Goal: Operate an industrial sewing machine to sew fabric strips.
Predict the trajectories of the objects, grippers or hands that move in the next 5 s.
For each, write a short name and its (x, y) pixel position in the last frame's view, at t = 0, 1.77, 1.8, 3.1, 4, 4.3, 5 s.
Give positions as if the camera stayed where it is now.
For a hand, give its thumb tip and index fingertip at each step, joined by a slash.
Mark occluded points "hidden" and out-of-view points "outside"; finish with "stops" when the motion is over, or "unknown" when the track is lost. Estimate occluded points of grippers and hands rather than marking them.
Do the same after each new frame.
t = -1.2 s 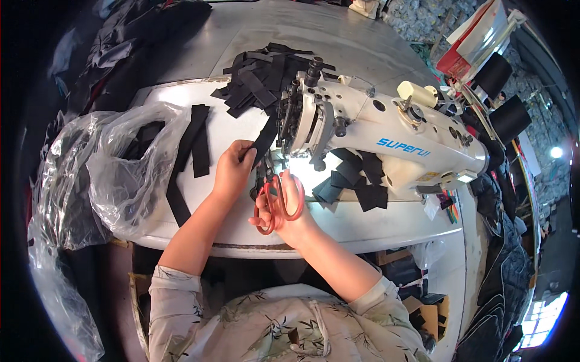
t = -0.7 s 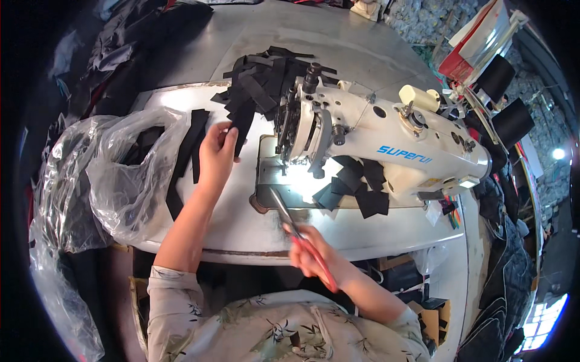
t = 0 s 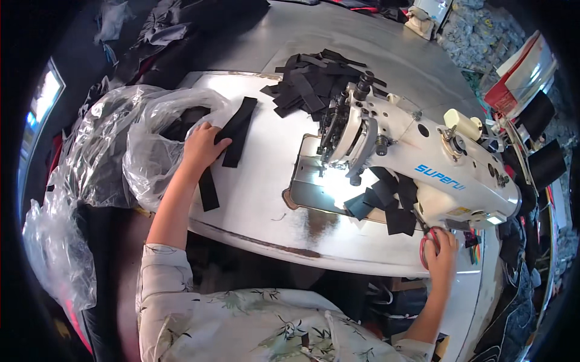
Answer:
black fabric strip: (206, 178) (293, 171) (297, 172) (297, 175) (301, 173) stops
small black fabric patch: hidden hidden hidden (356, 198) (299, 195) (295, 199) (299, 201)
left hand: (226, 140)/(218, 132) (280, 196)/(266, 196) (291, 199)/(275, 199) (347, 218)/(357, 213) (295, 214)/(298, 176) (295, 217)/(300, 182) (289, 211)/(300, 188)
right hand: (428, 244)/(437, 230) (379, 210)/(386, 201) (380, 204)/(387, 195) (418, 214)/(411, 214) (308, 195)/(309, 184) (302, 200)/(305, 189) (305, 219)/(310, 201)

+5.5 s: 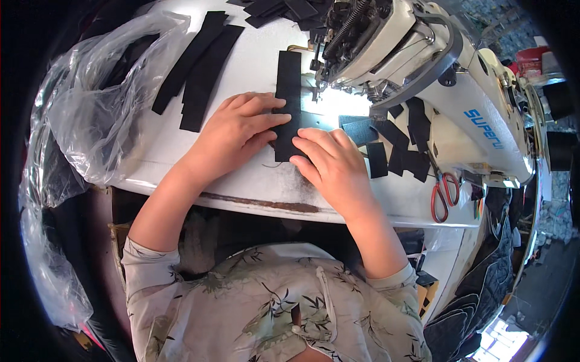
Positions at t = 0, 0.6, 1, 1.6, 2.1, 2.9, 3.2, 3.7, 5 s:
black fabric strip: (288, 105) (288, 106) (309, 97) (308, 101) (308, 105) (310, 96) (311, 99) (314, 109) (310, 110)
small black fabric patch: (286, 138) (285, 139) (302, 125) (301, 118) (302, 121) (304, 122) (305, 118) (306, 126) hidden
left hand: (270, 137)/(286, 120) (268, 138)/(285, 120) (287, 117)/(303, 104) (287, 110)/(302, 97) (290, 117)/(304, 102) (298, 119)/(300, 112) (301, 122)/(300, 111) (290, 126)/(296, 115) (284, 127)/(296, 121)
right hand: (296, 161)/(298, 141) (295, 161)/(298, 142) (312, 143)/(315, 126) (310, 136)/(314, 120) (311, 143)/(312, 130) (313, 131)/(321, 125) (316, 125)/(323, 125) (316, 128)/(326, 126) (316, 134)/(319, 127)

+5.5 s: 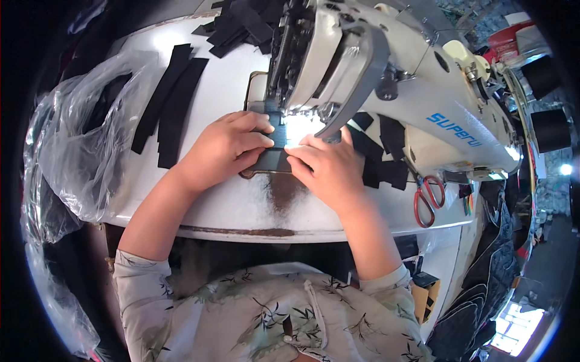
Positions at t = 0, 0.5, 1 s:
black fabric strip: (277, 132) (272, 116) (274, 118)
left hand: (257, 153)/(265, 147) (254, 139)/(265, 125) (251, 134)/(265, 121)
right hand: (294, 159)/(291, 151) (290, 152)/(287, 131) (291, 153)/(288, 135)

